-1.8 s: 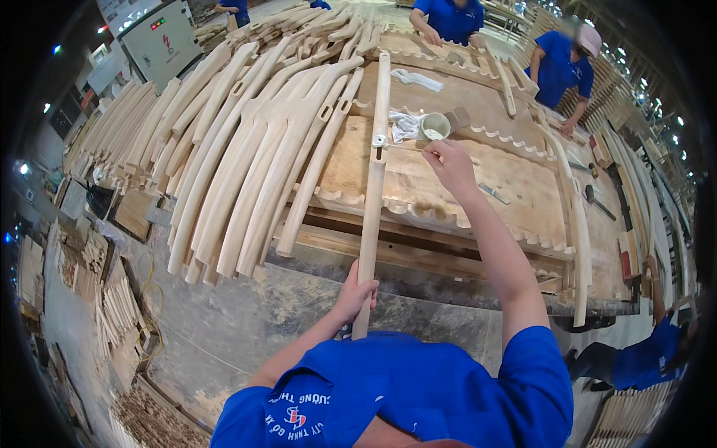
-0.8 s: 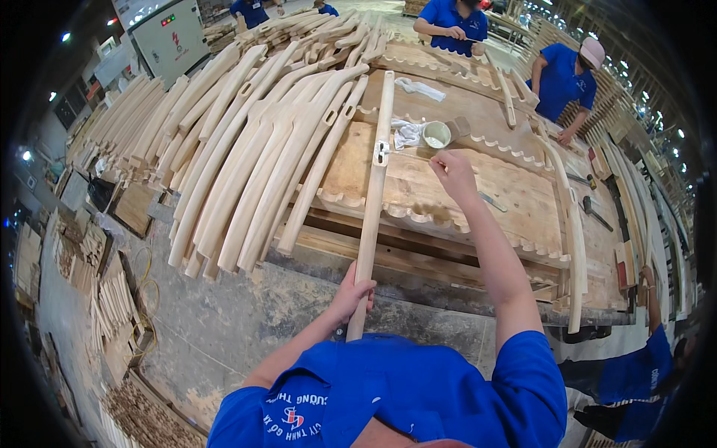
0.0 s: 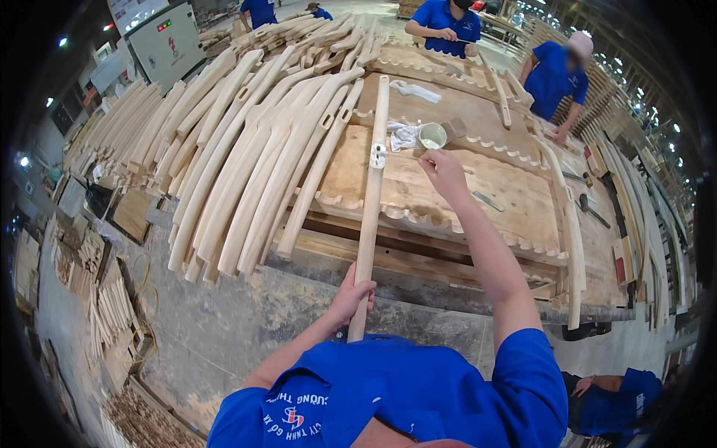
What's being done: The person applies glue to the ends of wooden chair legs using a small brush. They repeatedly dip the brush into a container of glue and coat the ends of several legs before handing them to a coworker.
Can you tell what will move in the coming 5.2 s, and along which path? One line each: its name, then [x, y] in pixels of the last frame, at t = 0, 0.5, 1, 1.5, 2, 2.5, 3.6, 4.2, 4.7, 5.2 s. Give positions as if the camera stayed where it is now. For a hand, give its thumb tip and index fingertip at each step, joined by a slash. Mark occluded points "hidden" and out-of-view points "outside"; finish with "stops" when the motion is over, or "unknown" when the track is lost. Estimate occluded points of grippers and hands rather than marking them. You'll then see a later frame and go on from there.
thin wooden glue brush: [406, 157] [408, 168] [356, 115] [380, 143] [381, 140] [404, 149] [401, 151] [411, 164] [406, 152] [408, 171]
right hand: [422, 162]/[426, 162] [424, 171]/[429, 170] [377, 140]/[376, 139] [392, 131]/[393, 132] [394, 123]/[390, 123] [420, 150]/[425, 153] [416, 154]/[419, 152] [424, 170]/[430, 170] [420, 157]/[425, 159] [421, 171]/[427, 172]

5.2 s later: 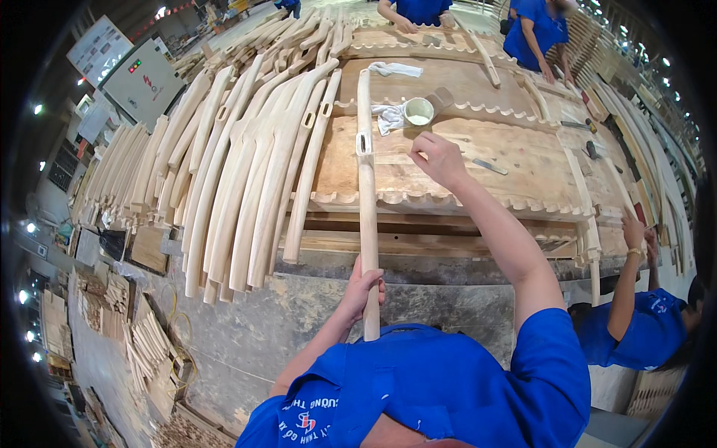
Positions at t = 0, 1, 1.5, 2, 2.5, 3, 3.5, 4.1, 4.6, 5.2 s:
curved wooden chair leg: [367, 194] [368, 196] [389, 163] [596, 193] [600, 188] [622, 211] stops
thin wooden glue brush: [399, 153] [397, 116] [497, 169] [598, 316] [604, 348] [613, 320] [601, 309] [568, 266] [554, 262] [597, 128]
left hand: [380, 272]/[376, 257] [379, 271]/[375, 259] [391, 264]/[385, 249] [563, 238]/[554, 231] [591, 214]/[581, 214] [623, 131]/[619, 99] unknown
right hand: [412, 151]/[419, 150] [407, 131]/[410, 130] [501, 191]/[498, 187] [587, 329]/[584, 328] [591, 359]/[589, 356] [599, 337]/[597, 331] [589, 327]/[585, 324] [563, 293]/[559, 288] [552, 290]/[547, 287] [590, 142]/[580, 137]

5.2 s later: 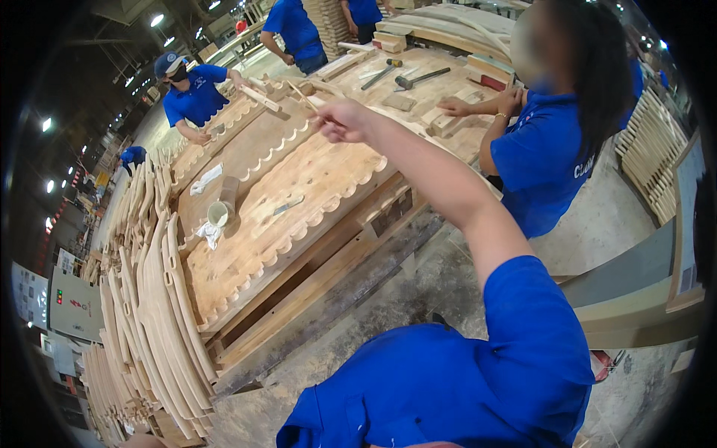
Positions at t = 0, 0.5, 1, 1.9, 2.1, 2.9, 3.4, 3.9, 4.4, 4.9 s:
thin wooden glue brush: [306, 100] [284, 106] [285, 167] [278, 191] stops
left hand: [325, 348]/[325, 331] [328, 320]/[324, 304] [320, 310]/[312, 296] outside/[329, 442] [328, 433]/[344, 425] [341, 423]/[359, 414] [344, 425]/[364, 415] [349, 427]/[371, 415] [353, 432]/[378, 418] [360, 445]/[386, 429]
right hand: [309, 117]/[301, 124] [288, 120]/[285, 123] [289, 178]/[287, 176] [287, 198]/[290, 196] stops

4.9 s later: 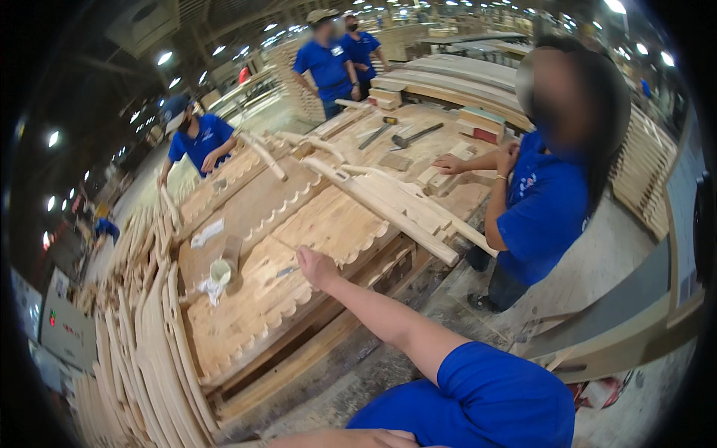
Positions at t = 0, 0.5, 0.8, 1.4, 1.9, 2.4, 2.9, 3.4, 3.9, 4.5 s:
thin wooden glue brush: [287, 245] [304, 240] [300, 240] [307, 242] [311, 243] [295, 250] [296, 204] [238, 243] [232, 261] [230, 261]
curved wooden chair leg: hidden hidden hidden [134, 376] [132, 363] [113, 326] [219, 318] [236, 323] [205, 322] [193, 328]
left hand: outside outside [254, 440]/[256, 434] [157, 414]/[145, 410] [154, 412]/[154, 408] [155, 390]/[154, 387] [275, 376]/[269, 375] [294, 373]/[290, 374] [293, 397]/[282, 398] [267, 413]/[252, 417]
right hand: [299, 254]/[303, 254] [309, 246]/[312, 248] [310, 247]/[314, 249] [314, 252]/[319, 248] [317, 251]/[324, 249] [309, 257]/[316, 257] [298, 204]/[297, 211] [247, 233]/[253, 231] [240, 251]/[243, 250] [238, 249]/[239, 247]

